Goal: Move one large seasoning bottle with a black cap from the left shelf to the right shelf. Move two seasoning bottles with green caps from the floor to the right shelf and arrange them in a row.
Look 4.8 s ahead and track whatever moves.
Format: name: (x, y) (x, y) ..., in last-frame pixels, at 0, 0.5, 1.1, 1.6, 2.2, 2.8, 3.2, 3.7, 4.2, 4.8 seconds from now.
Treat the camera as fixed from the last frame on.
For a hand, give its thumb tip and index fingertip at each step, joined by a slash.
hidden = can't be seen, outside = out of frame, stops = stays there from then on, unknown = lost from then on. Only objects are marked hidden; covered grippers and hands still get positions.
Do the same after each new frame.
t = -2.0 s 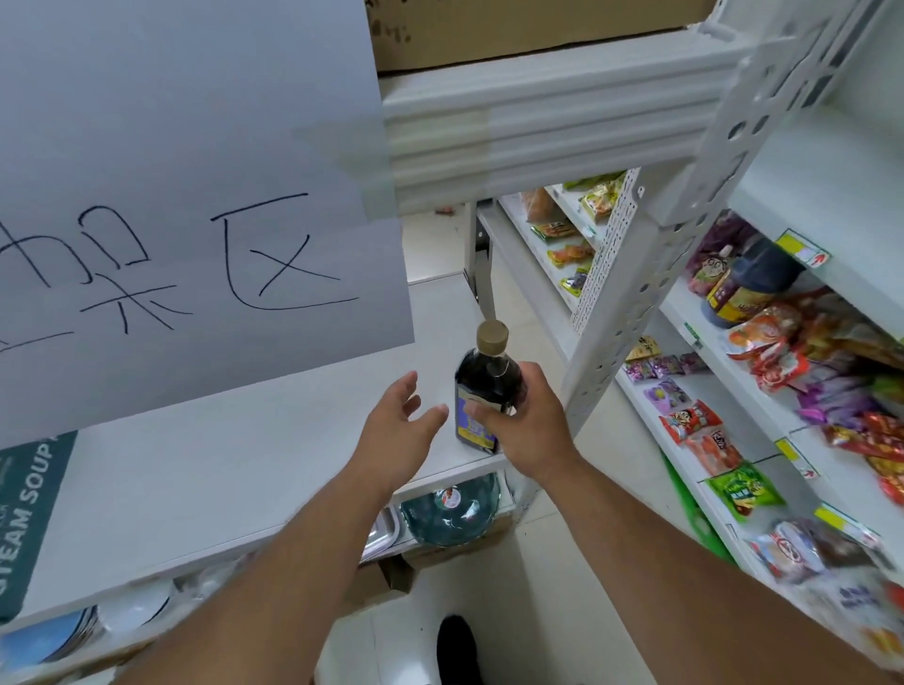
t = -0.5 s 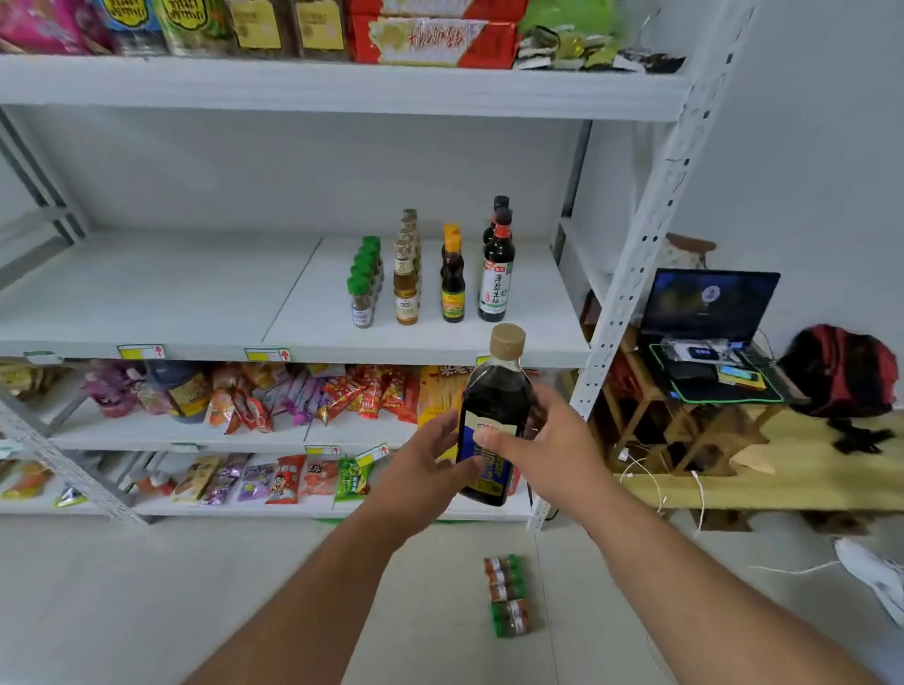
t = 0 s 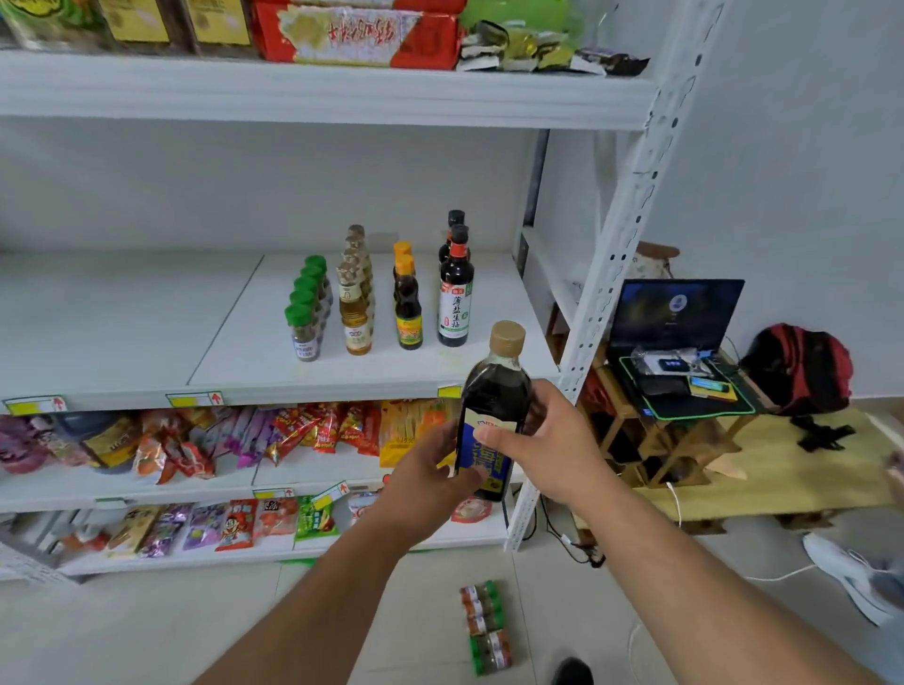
large dark sauce bottle with blue label: (493, 414) (526, 349) (509, 315) (508, 312) (511, 305) stops
left hand: (485, 471)/(478, 428) (540, 372)/(525, 344) (524, 336)/(512, 305) (523, 333)/(509, 302) (526, 331)/(506, 299) (524, 330)/(497, 300) (525, 348)/(496, 318) (498, 436)/(462, 405) (458, 556)/(433, 517) (467, 646)/(440, 618)
right hand: (477, 431)/(501, 398) (534, 346)/(546, 324) (509, 309)/(522, 288) (509, 308)/(515, 292) (523, 310)/(513, 299) (526, 312)/(516, 301) (531, 330)/(531, 316) (544, 416)/(539, 424) (541, 562)/(545, 558) (552, 633)/(558, 620)

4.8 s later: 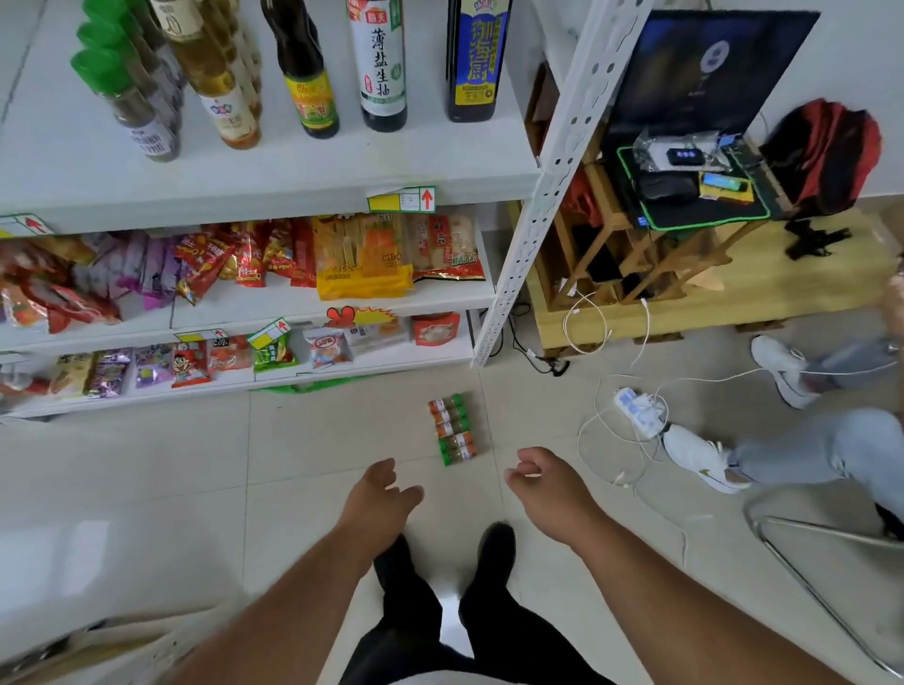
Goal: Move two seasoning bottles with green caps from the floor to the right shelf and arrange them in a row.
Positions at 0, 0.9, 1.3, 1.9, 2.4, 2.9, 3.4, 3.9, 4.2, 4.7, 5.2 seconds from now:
green-capped spice jar with orange label: (459, 455) (459, 455) (459, 455) (459, 455) (453, 465) (438, 479) (343, 477) (74, 465) outside outside outside
green-capped spice jar with orange label: (456, 442) (456, 442) (456, 442) (456, 442) (453, 450) (446, 462) (370, 443) (144, 422) outside outside outside
left hand: (419, 486)/(391, 458) (394, 508)/(374, 515) (426, 482)/(411, 500) (456, 458)/(454, 476) (456, 455)/(460, 461) (437, 472)/(438, 478) (345, 472)/(341, 472) (66, 468)/(89, 440) outside outside outside
right hand: (509, 468)/(516, 452) (462, 461)/(466, 441) (448, 440)/(450, 426) (452, 437)/(455, 434) (455, 450)/(458, 445) (441, 466)/(445, 461) (362, 450)/(363, 441) (122, 429)/(125, 418) outside outside outside

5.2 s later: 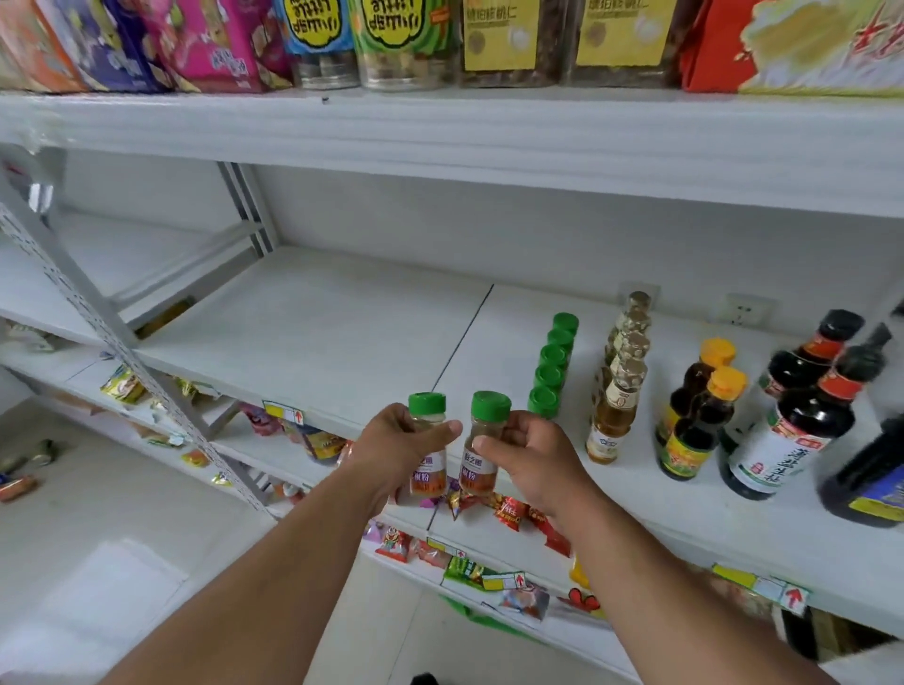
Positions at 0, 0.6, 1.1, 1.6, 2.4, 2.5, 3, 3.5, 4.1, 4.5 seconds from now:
green-capped spice jar with orange label: (427, 445) (434, 380) (436, 373) (434, 378) stops
green-capped spice jar with orange label: (483, 443) (475, 397) (475, 396) (477, 398) (486, 382) (493, 370) (502, 338) (505, 331) stops
left hand: (462, 422)/(429, 426) (452, 377)/(429, 372) (454, 376)/(430, 370) (447, 396)/(428, 364) (469, 427)/(493, 394) (480, 413)/(500, 386) (490, 365)/(501, 347) (494, 359)/(500, 341) (435, 437)/(450, 413) (414, 414)/(432, 379)
right hand: (477, 441)/(480, 425) (470, 402)/(481, 390) (469, 405)/(480, 392) (474, 416)/(507, 388) (483, 416)/(489, 393) (488, 408)/(492, 384) (501, 370)/(513, 355) (503, 364)/(512, 347) (458, 429)/(468, 404) (440, 415)/(432, 389)

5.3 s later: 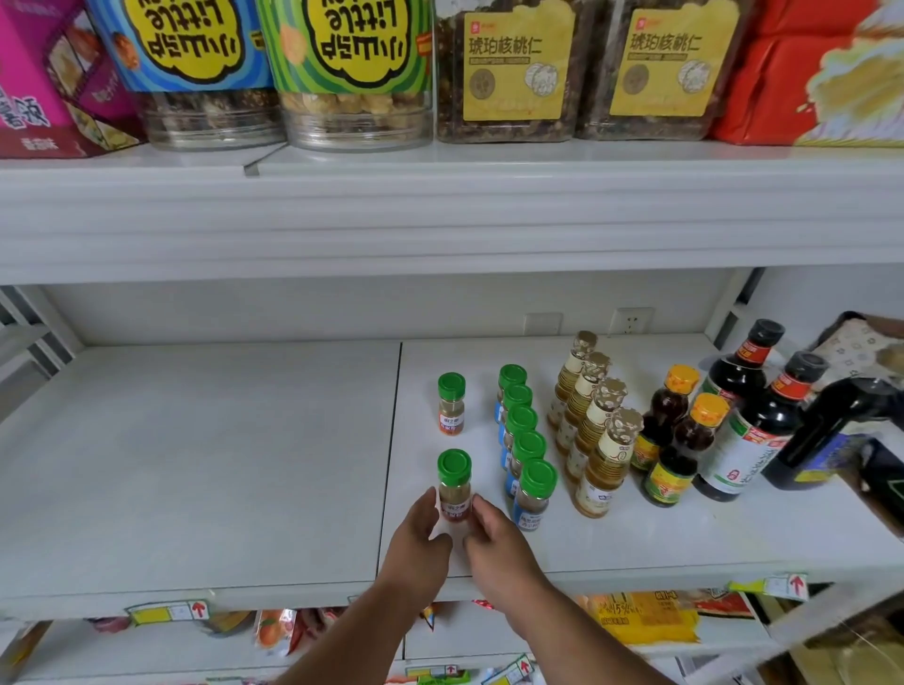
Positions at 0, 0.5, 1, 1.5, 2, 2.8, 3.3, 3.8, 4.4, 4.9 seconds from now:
green-capped spice jar with orange label: (453, 484) (455, 468) (453, 426) stops
left hand: (438, 551)/(443, 487) (440, 539)/(454, 481) (442, 488)/(458, 435) (437, 490)/(435, 445) (433, 519)/(418, 481) outside outside outside outside outside
right hand: (470, 542)/(454, 496) (465, 526)/(453, 480) (454, 475)/(456, 437) (457, 479)/(462, 442) (461, 551)/(465, 506) outside outside outside outside outside

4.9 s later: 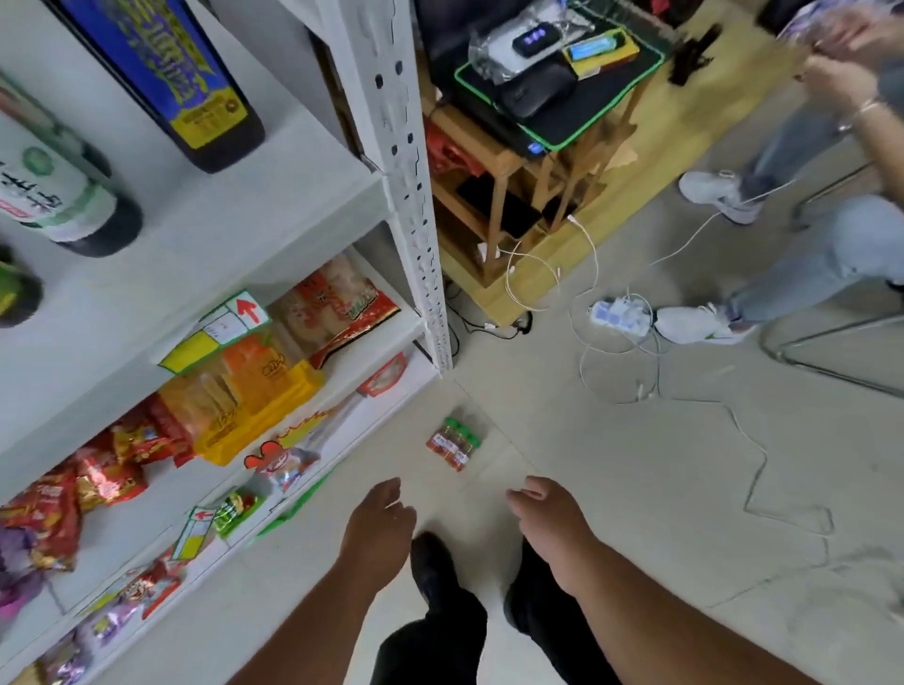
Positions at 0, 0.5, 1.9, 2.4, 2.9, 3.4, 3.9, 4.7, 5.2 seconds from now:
green-capped spice jar with orange label: (453, 443) (453, 443) (463, 444) (365, 481) outside outside outside outside outside
green-capped spice jar with orange label: (462, 452) (462, 452) (483, 447) (437, 477) outside outside outside outside outside
left hand: (407, 504)/(397, 475) (449, 463)/(439, 446) (466, 461)/(458, 458) (385, 524)/(383, 512) outside outside outside outside outside
right hand: (515, 499)/(536, 497) (480, 460)/(493, 463) (472, 464)/(474, 470) (435, 529)/(440, 538) outside outside outside outside outside

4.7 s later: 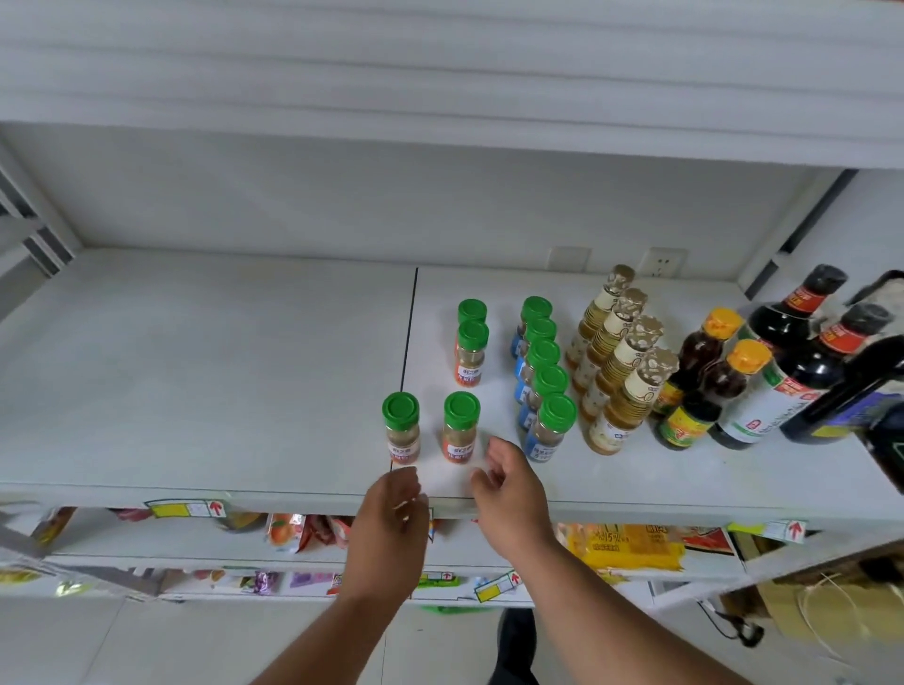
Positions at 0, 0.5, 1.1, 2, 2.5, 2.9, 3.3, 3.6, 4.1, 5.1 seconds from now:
green-capped spice jar with orange label: (403, 428) (403, 428) (403, 428) (403, 428) (403, 428) (416, 426) (467, 428) (474, 428) (476, 415) (473, 401)
green-capped spice jar with orange label: (459, 427) (466, 424) (477, 383) (478, 366) stops
left hand: (415, 497)/(415, 471) (451, 475)/(470, 430) (462, 435)/(470, 391) (465, 450)/(462, 407) (371, 483)/(370, 453) (403, 474)/(415, 422) (447, 481)/(466, 424) (451, 485)/(454, 434) (454, 480)/(467, 425) (451, 470)/(446, 427)
right hand: (477, 472)/(487, 442) (487, 448)/(475, 429) (487, 415)/(481, 397) (485, 423)/(486, 402) (441, 454)/(439, 427) (437, 448)/(424, 424) (491, 446)/(480, 420) (501, 452)/(489, 428) (497, 443)/(490, 416) (497, 446)/(491, 419)

